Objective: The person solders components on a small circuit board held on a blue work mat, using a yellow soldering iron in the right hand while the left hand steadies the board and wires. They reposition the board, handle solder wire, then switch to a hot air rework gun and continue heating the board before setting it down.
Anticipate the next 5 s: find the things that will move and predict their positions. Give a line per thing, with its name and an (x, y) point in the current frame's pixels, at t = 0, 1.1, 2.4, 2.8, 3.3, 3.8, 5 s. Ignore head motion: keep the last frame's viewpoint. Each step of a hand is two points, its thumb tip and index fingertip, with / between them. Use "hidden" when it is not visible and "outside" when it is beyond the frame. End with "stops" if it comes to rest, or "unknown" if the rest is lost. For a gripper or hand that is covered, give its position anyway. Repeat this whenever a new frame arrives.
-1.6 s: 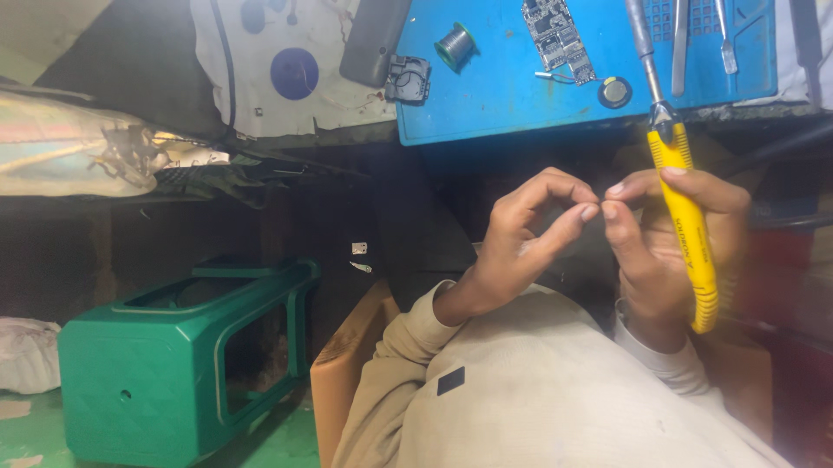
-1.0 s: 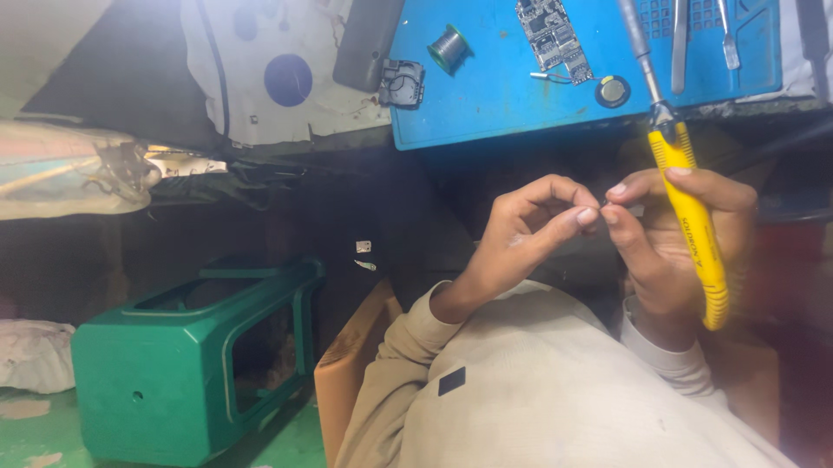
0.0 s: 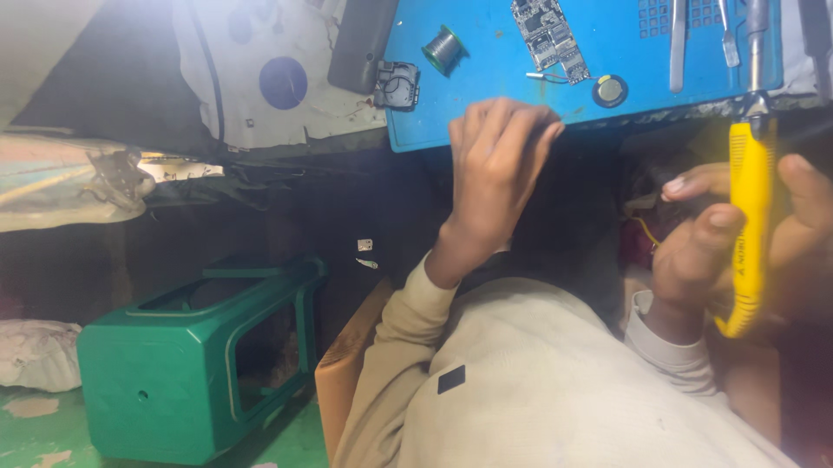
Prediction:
yellow soldering iron: (751, 156) (777, 165) (752, 164) (730, 175) (707, 211) (692, 199) (690, 194)
left hand: (555, 132)/(546, 121) (557, 108)/(552, 98) (556, 105)/(549, 92) (557, 101)/(548, 93) (559, 102)/(552, 90) (560, 103)/(554, 87) (565, 102)/(557, 85)
right hand: (722, 210)/(784, 167) (752, 212)/(803, 178) (738, 208)/(792, 178) (735, 195)/(719, 192) (732, 212)/(696, 212) (704, 230)/(715, 191) (701, 220)/(713, 183)

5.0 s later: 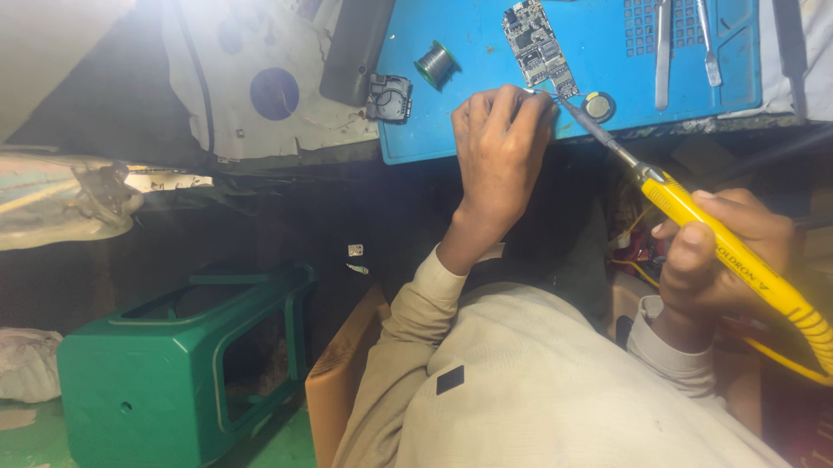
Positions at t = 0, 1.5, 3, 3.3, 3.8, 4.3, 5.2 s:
yellow soldering iron: (675, 205) (706, 205) (719, 205) (717, 204) (715, 207) (710, 209) (671, 175)
left hand: (554, 114)/(546, 97) (514, 122)/(542, 97) (537, 118)/(542, 100) (539, 119)/(543, 100) (557, 121)/(550, 106) (550, 121)/(546, 104) (576, 212)/(570, 195)
right hand: (686, 232)/(697, 195) (692, 275)/(691, 229) (743, 201)/(689, 228) (750, 203)/(695, 229) (701, 253)/(696, 219) (694, 279)/(698, 219) (612, 229)/(678, 208)

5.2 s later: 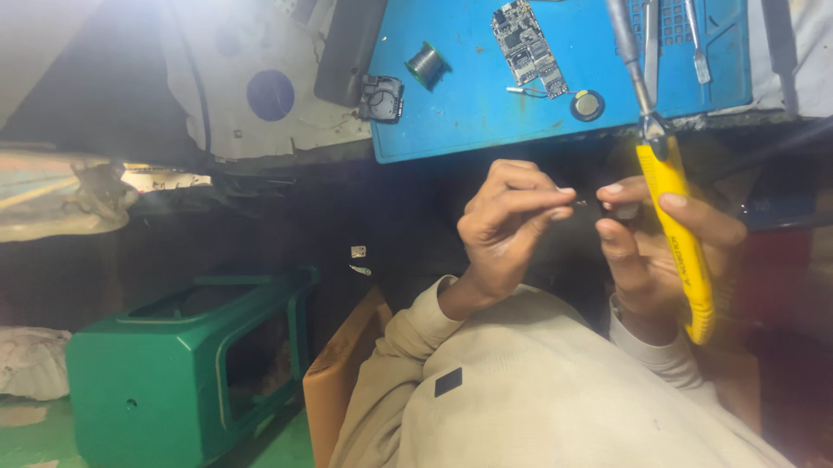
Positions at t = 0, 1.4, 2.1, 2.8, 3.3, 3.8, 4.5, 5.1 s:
yellow soldering iron: (664, 173) (726, 169) (724, 157) (677, 208) (677, 210) (674, 205) (675, 206) (667, 206)
left hand: (571, 211)/(564, 194) (548, 131)/(538, 122) (555, 123)/(544, 121) (544, 122)/(534, 117) (538, 118)/(528, 109) (539, 114)/(532, 100) stops
right hand: (607, 228)/(671, 206) (716, 216)/(721, 184) (710, 202)/(716, 178) (687, 246)/(683, 228) (705, 261)/(721, 213) (690, 241)/(688, 224) (691, 244)/(700, 216) (689, 247)/(691, 208)

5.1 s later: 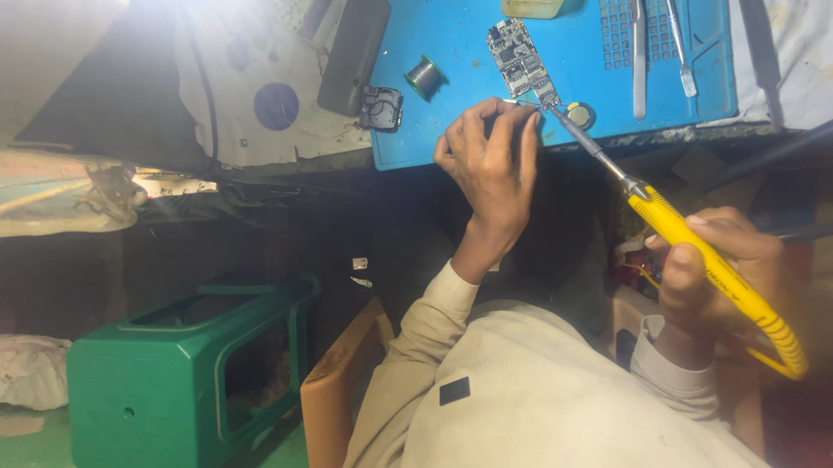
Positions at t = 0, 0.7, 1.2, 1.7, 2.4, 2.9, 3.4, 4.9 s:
yellow soldering iron: (661, 216) (655, 213) (683, 212) (703, 195) (673, 198) (671, 191) (699, 186) (727, 192)
right hand: (683, 256)/(685, 218) (667, 248)/(672, 217) (699, 252)/(693, 234) (713, 241)/(740, 205) (700, 242)/(719, 202) (696, 228)/(714, 191) (731, 223)/(749, 183) (753, 240)/(780, 194)

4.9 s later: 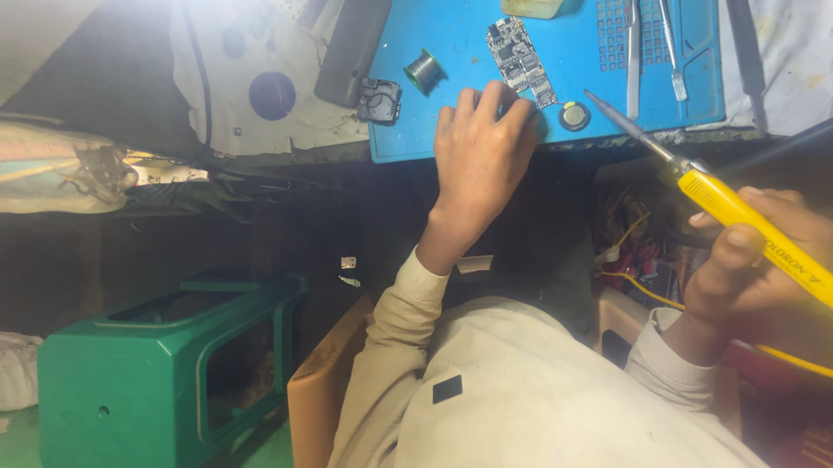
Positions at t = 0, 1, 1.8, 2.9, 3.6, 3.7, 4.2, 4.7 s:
yellow soldering iron: (712, 196) (708, 196) (673, 200) (729, 190) (690, 192) (688, 193) stops
right hand: (735, 242)/(761, 200) (729, 242)/(753, 199) (695, 238)/(718, 201) (762, 240)/(781, 186) (717, 235)/(736, 196) (716, 235)/(734, 198) (707, 233)/(725, 196) (710, 232)/(726, 197)

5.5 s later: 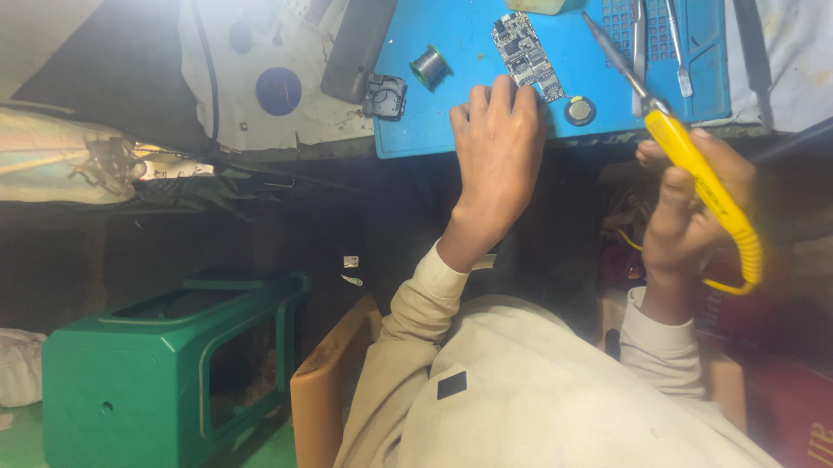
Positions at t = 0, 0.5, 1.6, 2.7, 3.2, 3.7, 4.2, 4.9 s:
yellow soldering iron: (673, 140) (620, 102) (677, 145) (659, 205) (657, 201) (701, 191) (685, 192) (672, 190)
left hand: (529, 120)/(528, 109) (539, 119)/(531, 110) (540, 118)/(526, 110) (545, 113)/(527, 109) (544, 114)/(527, 110) (547, 107)/(527, 104) (542, 113)/(528, 104) (535, 140)/(544, 114)
right hand: (675, 175)/(699, 144) (601, 131)/(616, 95) (649, 186)/(676, 156) (672, 240)/(702, 211) (664, 232)/(688, 208) (712, 174)/(675, 198) (710, 236)/(740, 199) (693, 234)/(717, 202)

